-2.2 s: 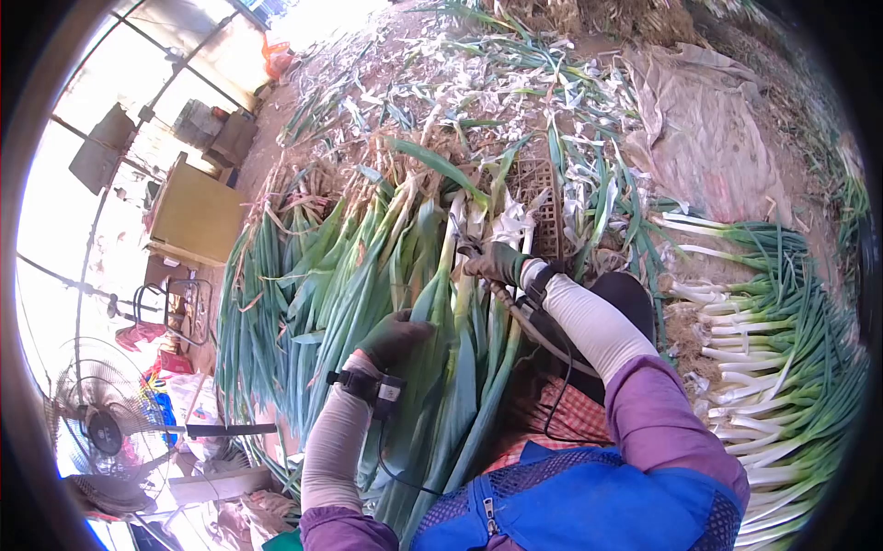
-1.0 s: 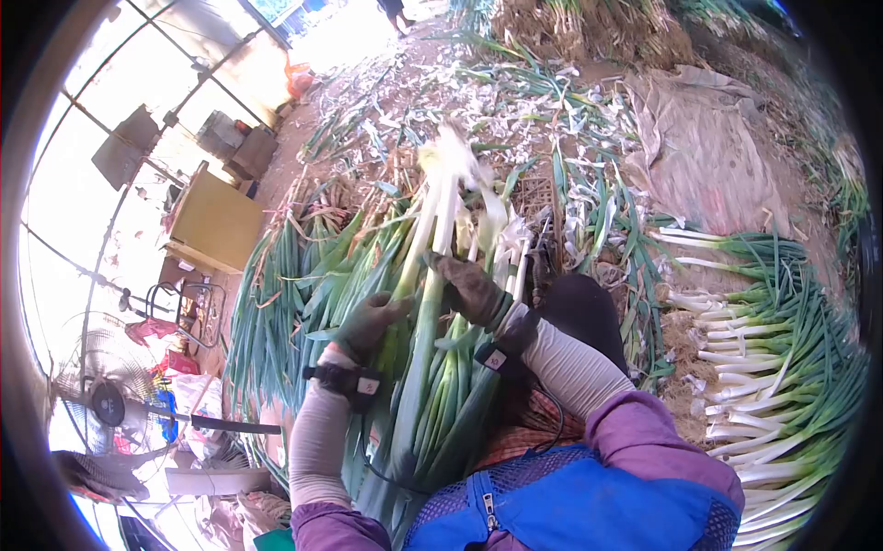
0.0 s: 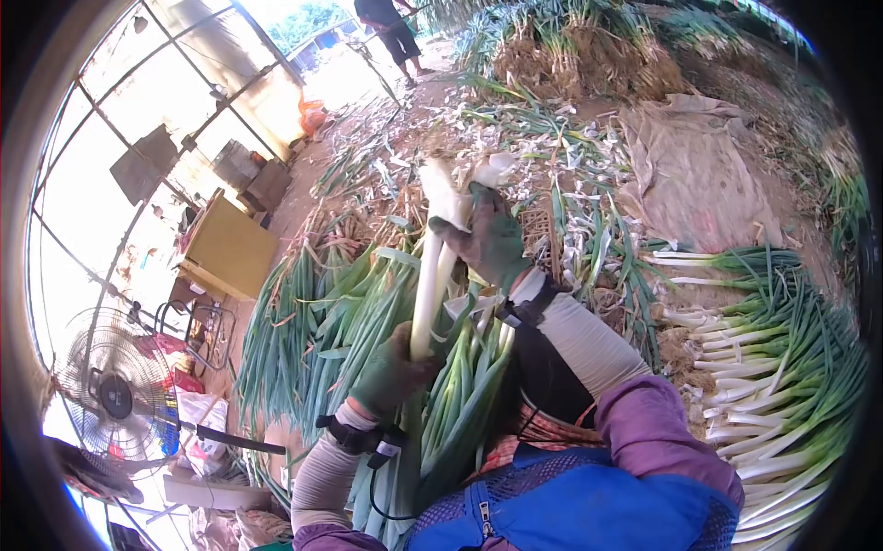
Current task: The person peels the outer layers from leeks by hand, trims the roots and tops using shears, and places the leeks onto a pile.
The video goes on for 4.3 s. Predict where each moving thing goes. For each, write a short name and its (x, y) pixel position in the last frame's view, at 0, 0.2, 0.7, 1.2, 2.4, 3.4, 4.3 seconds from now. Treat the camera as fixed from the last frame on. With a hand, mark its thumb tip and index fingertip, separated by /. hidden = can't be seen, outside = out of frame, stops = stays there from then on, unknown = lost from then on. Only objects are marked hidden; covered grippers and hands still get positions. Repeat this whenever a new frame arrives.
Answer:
bunch of leeks: (421, 344) (420, 354) (393, 375) (416, 376) (116, 278) hidden hidden
left hand: (441, 360)/(430, 334) (439, 374)/(427, 345) (412, 400)/(410, 381) (431, 392)/(433, 384) (96, 236)/(96, 212) (537, 289)/(547, 257) (479, 337)/(476, 339)
right hand: (435, 226)/(478, 183) (440, 224)/(465, 197) (571, 171)/(568, 157) (500, 252)/(474, 246) (479, 108)/(484, 71) unknown

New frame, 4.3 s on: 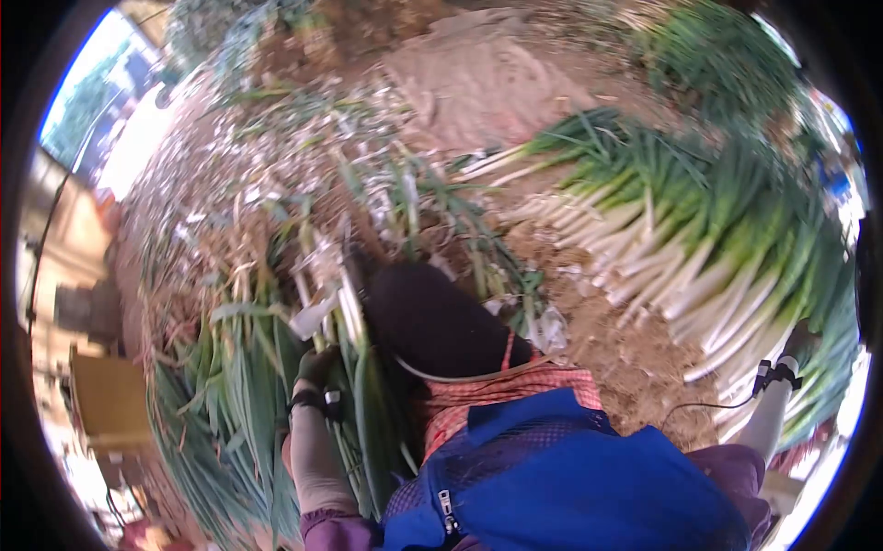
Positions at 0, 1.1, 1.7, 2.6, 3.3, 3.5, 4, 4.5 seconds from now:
bunch of leeks: (335, 351) (309, 361) (300, 380) (266, 376) (288, 404) (284, 438) (289, 440) (285, 467)
left hand: (334, 346)/(334, 348) (284, 375)/(286, 373) (266, 378)/(277, 376) (271, 365)/(279, 358) (298, 420)/(300, 404) (292, 453)/(296, 433) (302, 450)/(298, 418) (294, 479)/(295, 455)
right hand: (808, 319)/(814, 327) (320, 318)/(316, 321) (311, 319)/(307, 323) (303, 329)/(289, 322) (334, 148)/(331, 141) (370, 97)/(363, 100) (287, 278)/(273, 284) (357, 115)/(344, 120)

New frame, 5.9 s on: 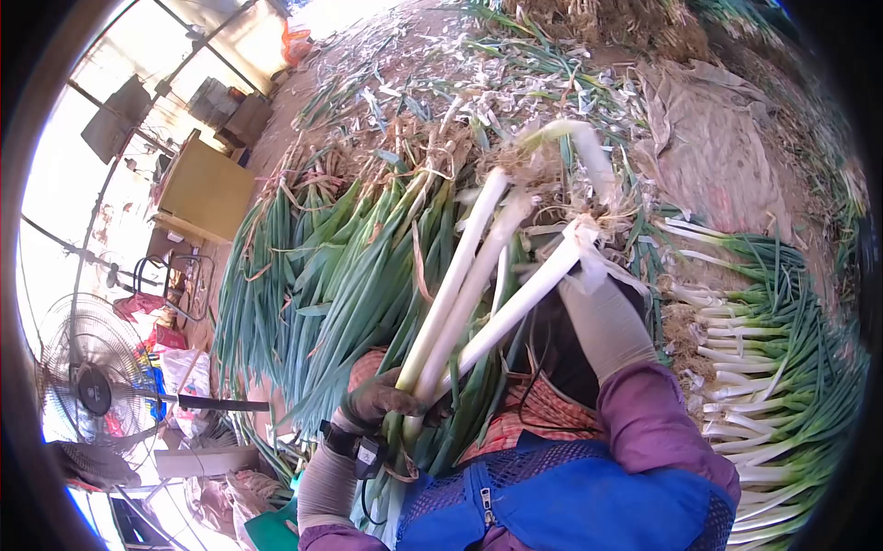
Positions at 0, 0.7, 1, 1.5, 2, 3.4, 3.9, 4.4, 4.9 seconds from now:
bunch of leeks: (411, 393) (374, 372) (376, 359) (277, 328) (221, 315) (283, 290) (345, 279) (408, 294) (416, 316)
left hand: (418, 406)/(443, 380) (384, 376)/(392, 360) (385, 358)/(395, 342) (281, 312)/(299, 281) (219, 284)/(229, 282) (288, 267)/(299, 264) (354, 266)/(363, 264) (425, 292)/(429, 293) (430, 319)/(450, 305)
right hand: (500, 224)/(487, 215) (516, 194)/(514, 191) (482, 240)/(469, 237) (437, 383)/(430, 366) (454, 399)/(444, 390) (637, 140)/(636, 118) (625, 166)/(630, 144) (489, 227)/(476, 220) (563, 209)/(557, 169)

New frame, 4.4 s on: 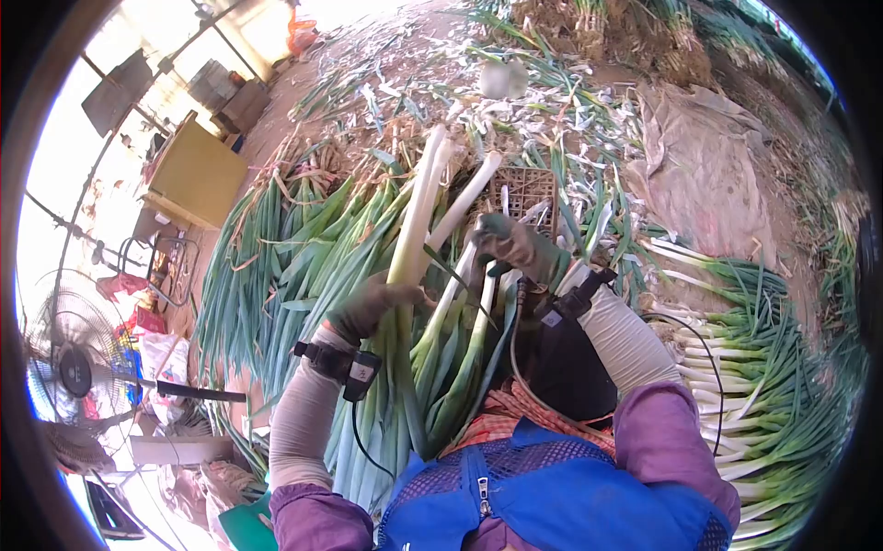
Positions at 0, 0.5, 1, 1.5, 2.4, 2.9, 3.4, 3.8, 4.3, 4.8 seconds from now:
bunch of leeks: (400, 296) (409, 318) (522, 247) hidden hidden hidden hidden hidden hidden hidden
bunch of leeks: (455, 337) (455, 337) (455, 337) (455, 337) hidden hidden hidden (465, 324) (478, 327) (451, 334)
left hand: (417, 296)/(420, 297) (422, 323)/(441, 310) (434, 265)/(459, 240) (386, 219)/(401, 213) (481, 294)/(485, 294) (483, 303)/(484, 301) (465, 305)/(464, 303) (462, 307)/(464, 299) (478, 322)/(479, 326) (444, 326)/(445, 315)
right hand: (482, 236)/(470, 229) (557, 226)/(555, 187) (610, 154)/(570, 134) unknown

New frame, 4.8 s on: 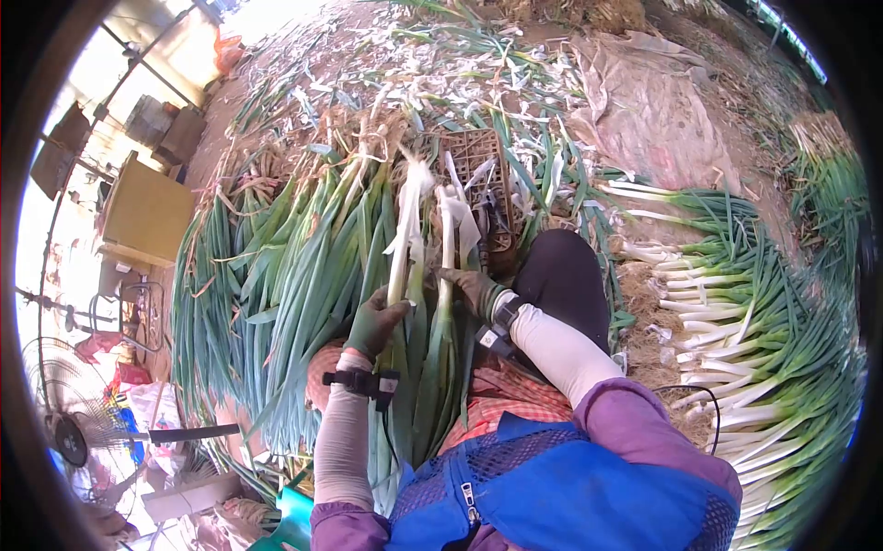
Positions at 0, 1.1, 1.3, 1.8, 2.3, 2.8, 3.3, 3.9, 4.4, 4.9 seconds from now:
bunch of leeks: (418, 310) (416, 329) (407, 333) (379, 320) (399, 365) (395, 377) (361, 359) (356, 375) (354, 384) (316, 380)
left hand: (408, 304)/(408, 292) (404, 346)/(404, 341) (370, 357)/(375, 341) (386, 331)/(387, 311) (409, 375)/(409, 340) (409, 392)/(401, 361) (379, 352)/(380, 334) (360, 388)/(380, 357) (350, 395)/(380, 367) (323, 376)/(334, 360)
right hand: (441, 285)/(435, 273) (421, 288)/(418, 271) (439, 270)/(438, 263) (386, 301)/(378, 302) (449, 177)/(441, 140) (496, 159)/(490, 150) (437, 258)/(419, 244) (500, 129)/(493, 117) (429, 289)/(405, 281) (429, 217)/(408, 196)

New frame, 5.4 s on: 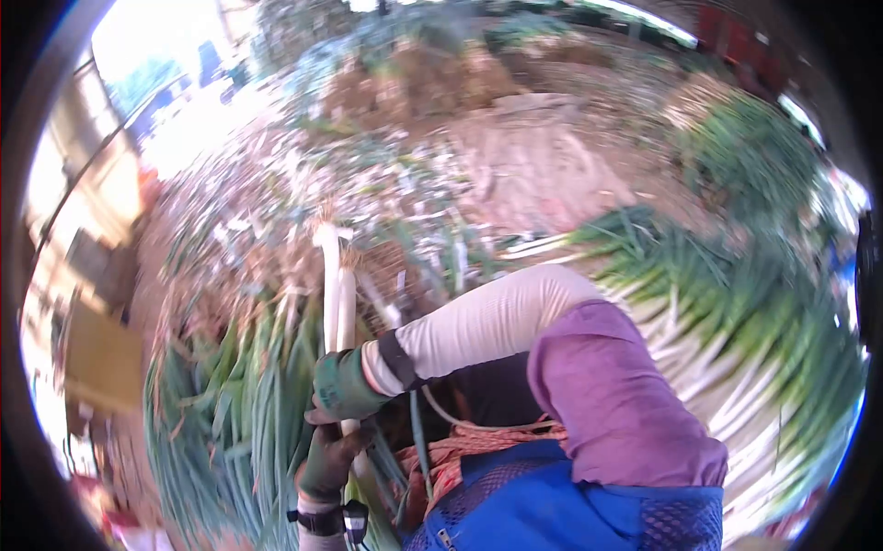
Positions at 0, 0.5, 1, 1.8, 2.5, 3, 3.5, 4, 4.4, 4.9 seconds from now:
bunch of leeks: (345, 413) (706, 203) (793, 391) (766, 348) (766, 348) hidden hidden hidden hidden hidden
metal trimming tool with hose: (408, 318) (408, 318) (408, 318) (408, 318) (408, 318) (408, 318) (411, 344) (418, 356) (417, 373) (426, 378)
unpeeled leek: hidden hidden hidden hidden hidden (325, 380) (393, 389) (391, 372) stops
left hand: (364, 437)/(364, 410) (277, 368)/(276, 330) (377, 380)/(386, 363) (326, 374)/(311, 368) (338, 402)/(334, 392) (359, 402)/(347, 400) (380, 463)/(379, 455) (421, 376)/(427, 378) (444, 396)/(446, 391) (386, 411)/(366, 403)
right hand: (357, 411)/(336, 407) (737, 228)/(740, 202) (775, 405)/(784, 407) (730, 318)/(749, 306) (432, 427)/(426, 420) (408, 422)/(402, 424) (467, 427)/(447, 427) (477, 443)/(459, 444) (417, 391)/(420, 382) (439, 407)/(444, 392)

